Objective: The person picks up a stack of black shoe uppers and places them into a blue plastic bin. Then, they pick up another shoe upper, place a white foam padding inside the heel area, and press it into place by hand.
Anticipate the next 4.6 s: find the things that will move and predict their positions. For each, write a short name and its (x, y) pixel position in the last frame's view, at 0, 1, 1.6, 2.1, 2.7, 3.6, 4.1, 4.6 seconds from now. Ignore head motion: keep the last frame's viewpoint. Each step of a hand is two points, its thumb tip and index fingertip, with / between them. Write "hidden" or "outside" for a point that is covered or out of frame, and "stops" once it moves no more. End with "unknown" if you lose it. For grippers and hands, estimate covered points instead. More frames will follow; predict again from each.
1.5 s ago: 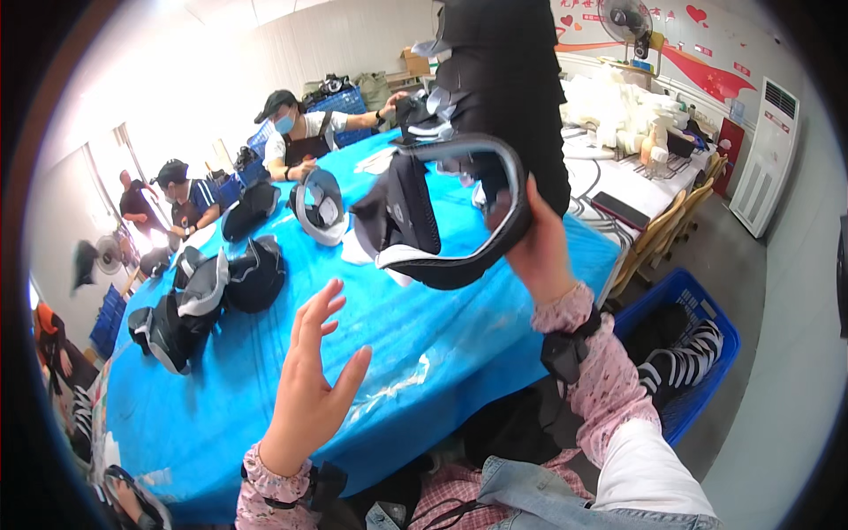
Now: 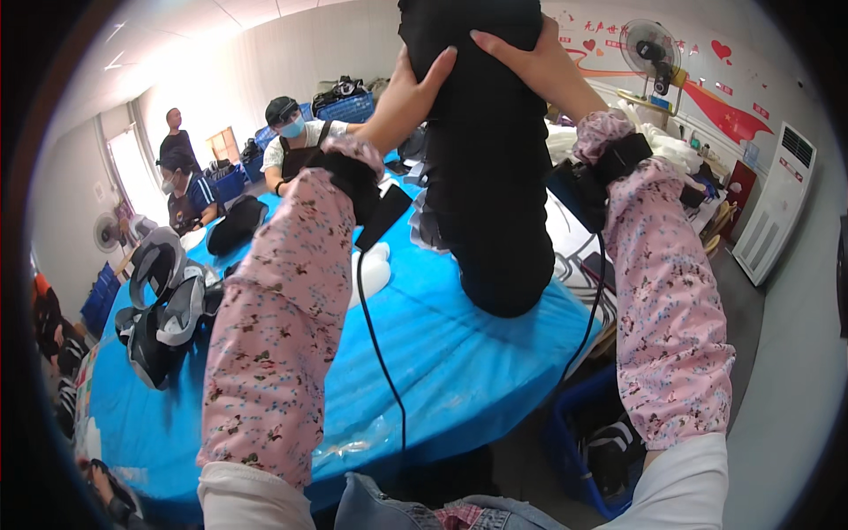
stack of black shoe uppers: (485, 146) (355, 324) (545, 416) (650, 391) (635, 387) stops
left hand: (456, 57)/(414, 39) (207, 417)/(227, 401) (330, 453)/(332, 439) (533, 472)/(531, 466) (470, 440)/(479, 440) (393, 402)/(409, 398) (320, 385)/(341, 379) (271, 345)/(284, 339)
right hand: (481, 36)/(542, 20) (494, 249)/(486, 256) (768, 406)/(760, 391) (777, 355)/(765, 371) (627, 461)/(621, 462) (589, 451)/(587, 450) (479, 446)/(462, 448) (286, 385)/(284, 396)

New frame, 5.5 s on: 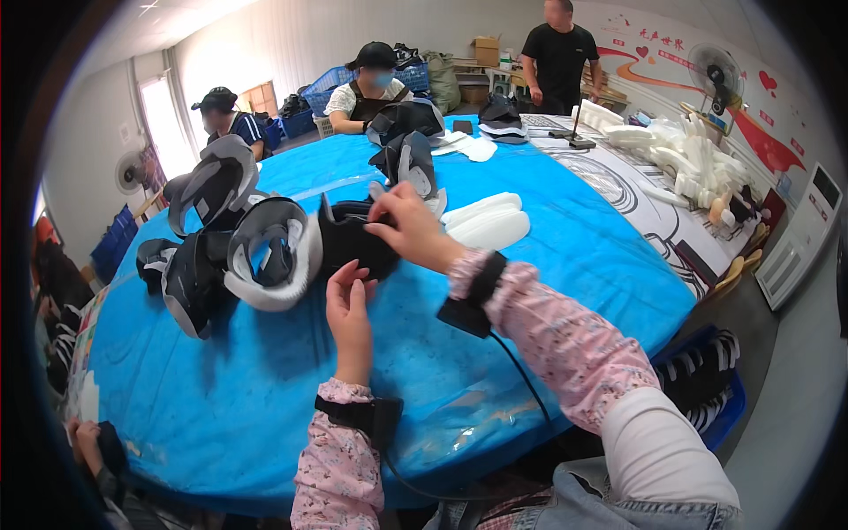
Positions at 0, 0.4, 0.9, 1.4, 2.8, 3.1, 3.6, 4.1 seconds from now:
black shoe upper with grey lining: (355, 238) (401, 262) (392, 264) (396, 266) (380, 264) (381, 265) (398, 271) (398, 271)
black shoe upper with grey lining: (273, 252) (273, 252) (273, 252) (273, 252) (273, 252) (273, 252) (299, 269) (282, 261)
left hand: (359, 281)/(357, 265) (386, 289)/(358, 264) (405, 316)/(351, 272) (409, 326)/(362, 270) (394, 288)/(345, 270) (399, 288)/(348, 267) (344, 275)/(350, 269) (331, 278)/(332, 266)
right hand: (373, 227)/(379, 218) (443, 266)/(452, 245) (437, 288)/(442, 264) (446, 304)/(446, 287) (430, 333)/(409, 285) (468, 267)/(459, 245) (512, 256)/(523, 230) (505, 257)/(515, 230)

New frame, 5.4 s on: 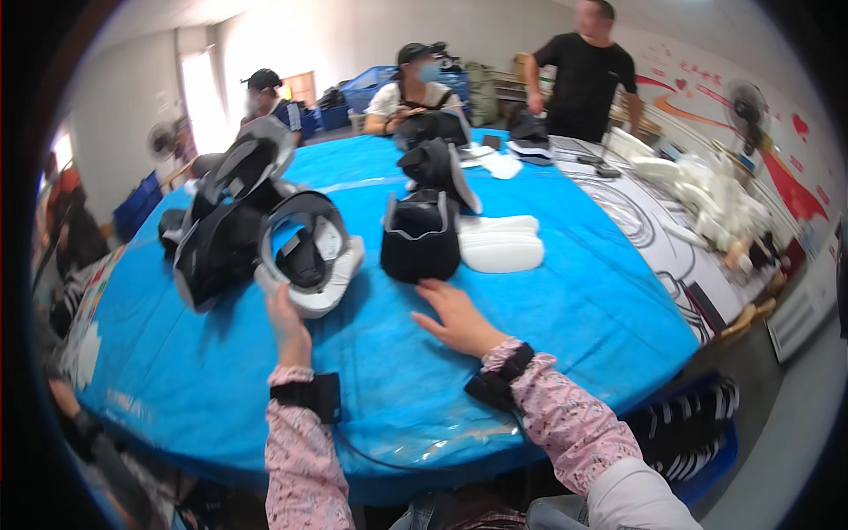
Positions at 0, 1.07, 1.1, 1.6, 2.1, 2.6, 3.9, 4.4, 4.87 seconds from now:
black shoe upper with grey lining: (310, 252) (416, 236) (420, 235) (402, 231) (409, 240) (440, 226) (418, 224) (395, 267) (384, 297)
left hand: (282, 281)/(281, 271) (355, 298)/(365, 276) (358, 298)/(369, 277) (379, 320)/(379, 302) (377, 306)/(380, 299) (372, 289)/(374, 256) (352, 272)/(338, 230) (319, 265)/(267, 247) (291, 270)/(298, 262)
right hand: (417, 318)/(422, 289) (424, 318)/(419, 300) (425, 317)/(421, 300) (427, 313)/(424, 301) (421, 344)/(416, 333) (548, 240)/(530, 205) (496, 199)/(524, 141) (466, 275)/(489, 229) (420, 340)/(439, 299)

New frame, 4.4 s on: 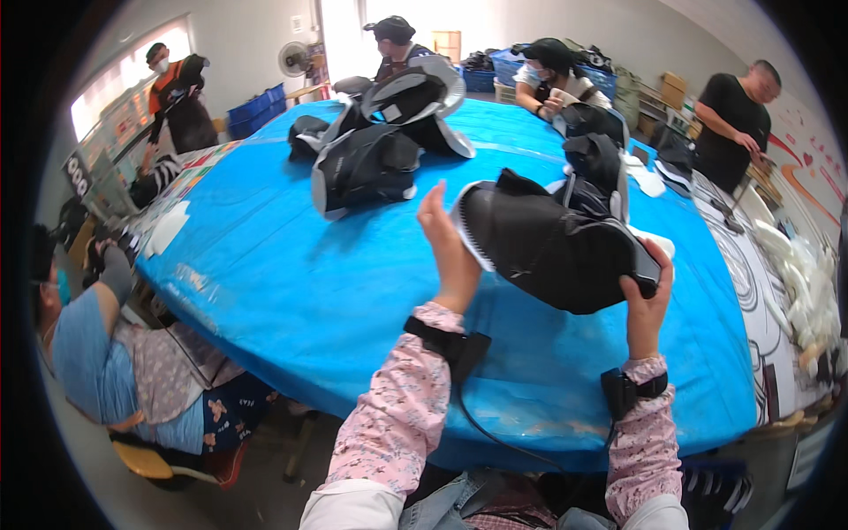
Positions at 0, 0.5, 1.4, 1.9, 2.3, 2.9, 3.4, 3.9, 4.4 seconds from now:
black shoe upper with grey lining: (556, 245) (531, 268) (521, 274) (513, 276) stops
left hand: (484, 217)/(440, 182) (443, 211)/(449, 206) (460, 224)/(461, 215) (449, 212)/(447, 213) (445, 208)/(446, 213) (443, 206)/(440, 210) (440, 206)/(438, 211) stops
right hand: (619, 276)/(650, 242) (561, 321)/(598, 290) (555, 327)/(579, 285) (552, 336)/(578, 286) (573, 330)/(588, 279) stops

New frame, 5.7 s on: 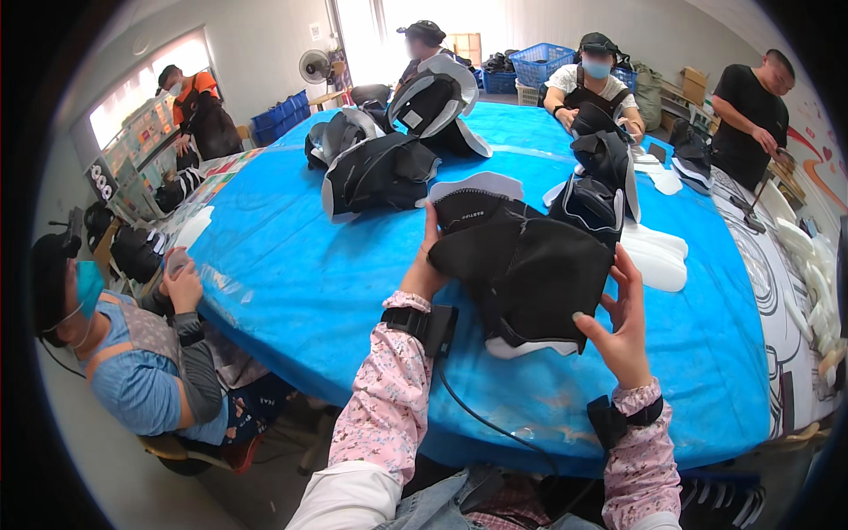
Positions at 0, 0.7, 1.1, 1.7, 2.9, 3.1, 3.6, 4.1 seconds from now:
black shoe upper with grey lining: (586, 209) (586, 209) (586, 209) (586, 209) (583, 228) (587, 227) stops
black shoe upper with grey lining: (521, 269) (459, 232) (466, 231) (490, 217) (466, 221) stops
left hand: (435, 210)/(470, 215) (430, 223)/(451, 213) (425, 225)/(440, 222) (452, 217)/(467, 214) (568, 259)/(524, 226) (581, 259)/(527, 218) (589, 257)/(532, 210) (588, 247)/(530, 205)
right hand: (578, 316)/(622, 248) (522, 306)/(527, 258) (631, 279)/(654, 255) (632, 289)/(653, 267) (620, 285)/(653, 265) (620, 286)/(652, 271) (623, 279)/(645, 275) (621, 278)/(643, 274)

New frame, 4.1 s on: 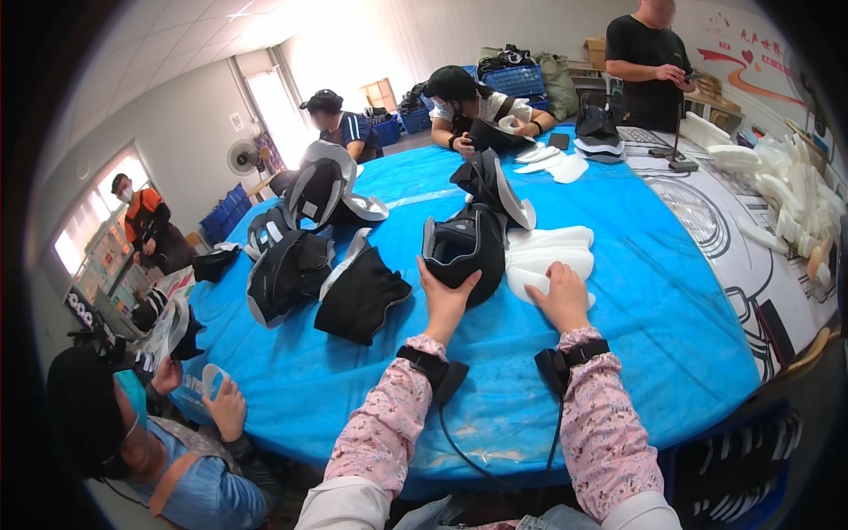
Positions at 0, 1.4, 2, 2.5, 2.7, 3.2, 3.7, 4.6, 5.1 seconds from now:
black shoe upper with grey lining: (465, 252) (453, 267) (476, 231) (483, 251) (463, 278) (480, 305) (453, 325) (445, 308) (498, 273)
white foam heel pad: (543, 288) (504, 298) (519, 314) (523, 321) (547, 320) (567, 322) (556, 334) (533, 357) (546, 323)
left hand: (479, 274)/(416, 255) (451, 295)/(402, 277) (401, 290)/(440, 280) (412, 287)/(432, 287) (433, 301)/(445, 292) (452, 330)/(461, 300) (419, 301)/(410, 275) (423, 302)/(411, 277) (436, 295)/(463, 302)
right hand: (529, 288)/(551, 275) (509, 287)/(518, 277) (523, 266)/(507, 266) (527, 269)/(521, 264) (529, 268)/(518, 263) (539, 281)/(527, 284) (514, 299)/(510, 303) (503, 303)/(495, 295) (547, 263)/(539, 272)

